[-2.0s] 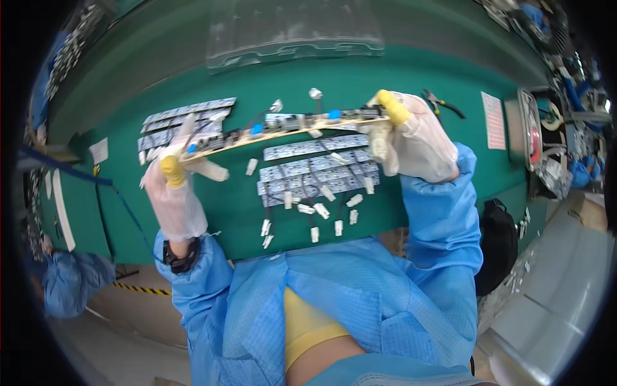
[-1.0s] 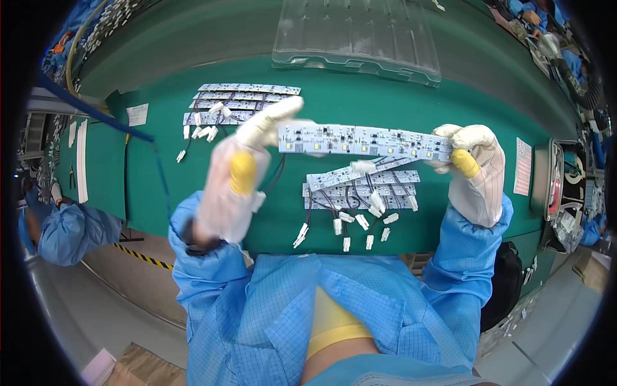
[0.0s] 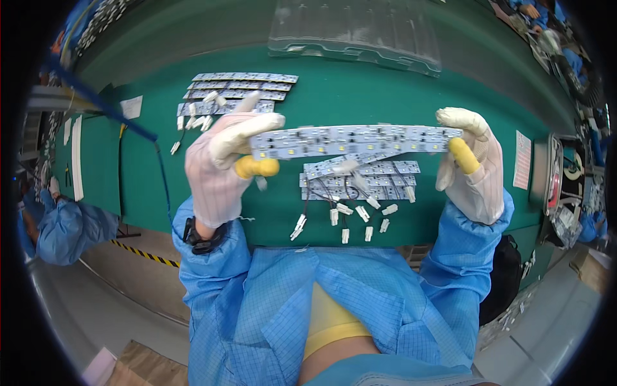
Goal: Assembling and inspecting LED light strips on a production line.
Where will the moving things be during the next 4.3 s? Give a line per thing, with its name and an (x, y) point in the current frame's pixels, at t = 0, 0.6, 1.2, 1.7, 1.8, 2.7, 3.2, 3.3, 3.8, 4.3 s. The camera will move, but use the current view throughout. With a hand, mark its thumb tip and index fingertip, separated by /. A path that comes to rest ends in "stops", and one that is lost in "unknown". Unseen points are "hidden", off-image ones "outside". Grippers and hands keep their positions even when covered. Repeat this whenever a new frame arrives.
white LED strip board with wires: (355, 139) (338, 139) (341, 138) (348, 144) (340, 130) (341, 130) (336, 125) (342, 138) (334, 133) (337, 121)
left hand: (271, 152)/(270, 121) (246, 126)/(242, 101) (246, 146)/(237, 107) (279, 182)/(272, 129) (266, 146)/(260, 111) (264, 143)/(257, 104) (245, 142)/(242, 100) (255, 185)/(269, 128) (241, 124)/(249, 101) (239, 121)/(251, 97)
right hand: (454, 144)/(442, 116) (443, 165)/(423, 131) (441, 149)/(428, 122) (446, 124)/(426, 106) (446, 133)/(425, 112) (447, 139)/(429, 116) (437, 127)/(415, 112) (437, 122)/(410, 108) (445, 156)/(415, 136) (449, 131)/(416, 110)

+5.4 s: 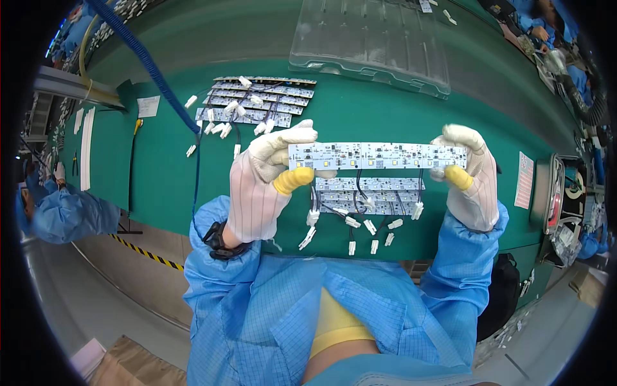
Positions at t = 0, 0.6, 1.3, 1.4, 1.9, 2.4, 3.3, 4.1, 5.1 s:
white LED strip board with wires: (378, 155) (372, 159) (355, 158) (353, 154) (355, 154) (369, 157) (361, 151) (346, 152) (366, 151)
left hand: (310, 177)/(306, 128) (305, 176)/(300, 142) (272, 162)/(267, 125) (274, 148)/(267, 116) (274, 155)/(265, 119) (304, 180)/(296, 138) (292, 172)/(281, 129) (279, 124)/(271, 103) (280, 144)/(281, 129)
right hand: (454, 168)/(449, 133) (475, 167)/(444, 136) (447, 169)/(436, 142) (454, 174)/(430, 147) (452, 171)/(435, 144) (463, 154)/(441, 132) (460, 155)/(437, 134) (450, 192)/(425, 148) (467, 173)/(442, 165)

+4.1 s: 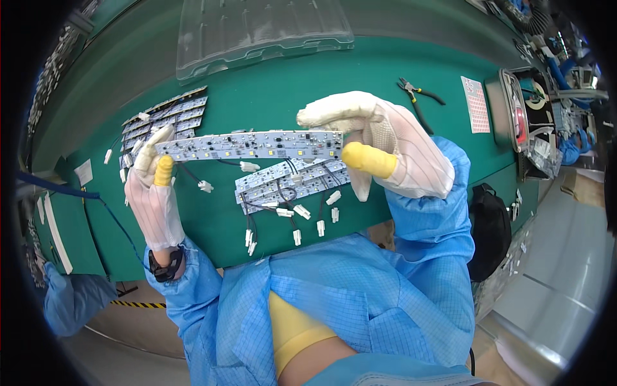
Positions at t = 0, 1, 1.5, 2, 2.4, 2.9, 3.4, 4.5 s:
white LED strip board with wires: (249, 146) (275, 135) (272, 137) (167, 86) (158, 95) stops
white LED strip board with wires: (289, 168) (289, 168) (289, 168) (289, 168) (289, 168) (283, 132) (283, 136) (262, 139)
left hand: (167, 148)/(165, 128) (187, 163)/(183, 149) (176, 161)/(189, 144) (111, 105)/(116, 93) (151, 113)/(154, 96) (204, 185)/(201, 129) (205, 189)/(192, 146) (160, 154)/(166, 136)
right hand: (347, 153)/(315, 111) (382, 119)/(353, 120) (389, 111)/(348, 123) (337, 135)/(324, 101) (343, 149)/(331, 126) (372, 111)/(366, 89) (392, 97)/(368, 78) (366, 127)/(335, 107)

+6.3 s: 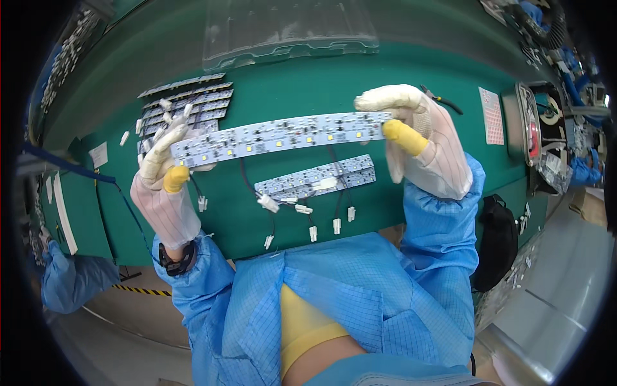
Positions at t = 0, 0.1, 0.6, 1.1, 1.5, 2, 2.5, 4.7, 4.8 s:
white LED strip board with wires: (281, 134) (284, 132) (291, 137) (288, 134) (291, 131) (269, 148) (272, 131) (181, 74) (182, 87)
left hand: (180, 156)/(177, 127) (186, 156)/(183, 127) (200, 175)/(199, 142) (191, 182)/(195, 139) (205, 174)/(197, 137) (186, 140)/(180, 122) (177, 163)/(170, 131) (130, 90)/(135, 80) (142, 84)/(146, 78)
right hand: (387, 122)/(366, 101) (392, 114)/(369, 97) (406, 107)/(369, 94) (388, 107)/(366, 93) (386, 105)/(369, 90) (370, 159)/(340, 122) (382, 122)/(357, 93) (352, 108)/(339, 85) (353, 106)/(340, 87)

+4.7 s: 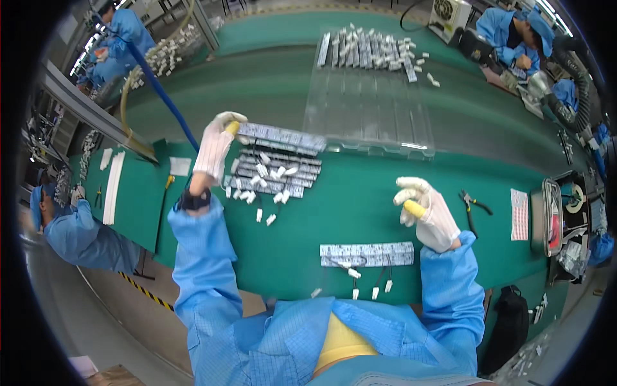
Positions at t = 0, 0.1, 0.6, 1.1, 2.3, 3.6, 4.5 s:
white LED strip board with wires: (366, 249) (366, 249) (366, 249) (366, 249) (377, 231) (363, 230) (355, 234)
stack of LED strip boards: (273, 170) (273, 170) (267, 196) (245, 89) (222, 94) stops
left hand: (237, 131)/(242, 125) (241, 129)/(245, 125) (259, 245)/(249, 183) (256, 78)/(240, 50) (331, 256)/(321, 210) (312, 243)/(307, 216) (296, 236)/(291, 215)
right hand: (407, 202)/(400, 183) (408, 201)/(400, 184) (410, 200)/(400, 188) (406, 204)/(397, 194) (440, 218)/(437, 205) (443, 221)/(430, 207) (422, 237)/(418, 217)

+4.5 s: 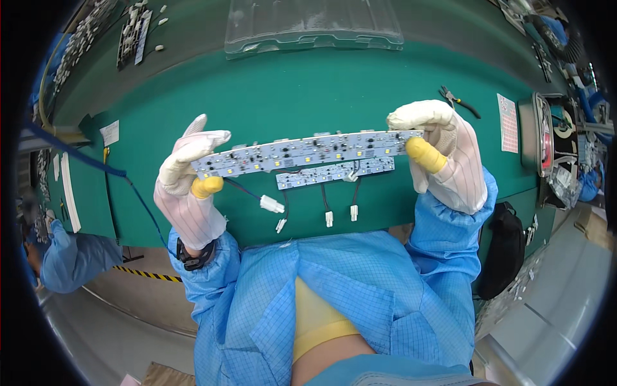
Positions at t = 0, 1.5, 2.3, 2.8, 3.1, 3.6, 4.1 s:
white LED strip board with wires: (307, 152) (294, 138) (344, 158) (311, 138) (320, 138) (324, 138) (314, 142)
left hand: (221, 174)/(210, 147) (198, 161)/(201, 134) (323, 171)/(309, 155) (278, 154)/(271, 164) (293, 151)/(280, 166) (293, 151)/(284, 168) (285, 164)/(266, 175)
right hand: (406, 147)/(396, 118) (419, 124)/(379, 98) (362, 170)/(372, 121) (504, 107)/(512, 98) (503, 106)/(509, 95) (513, 102)/(525, 92) (505, 109)/(511, 95)

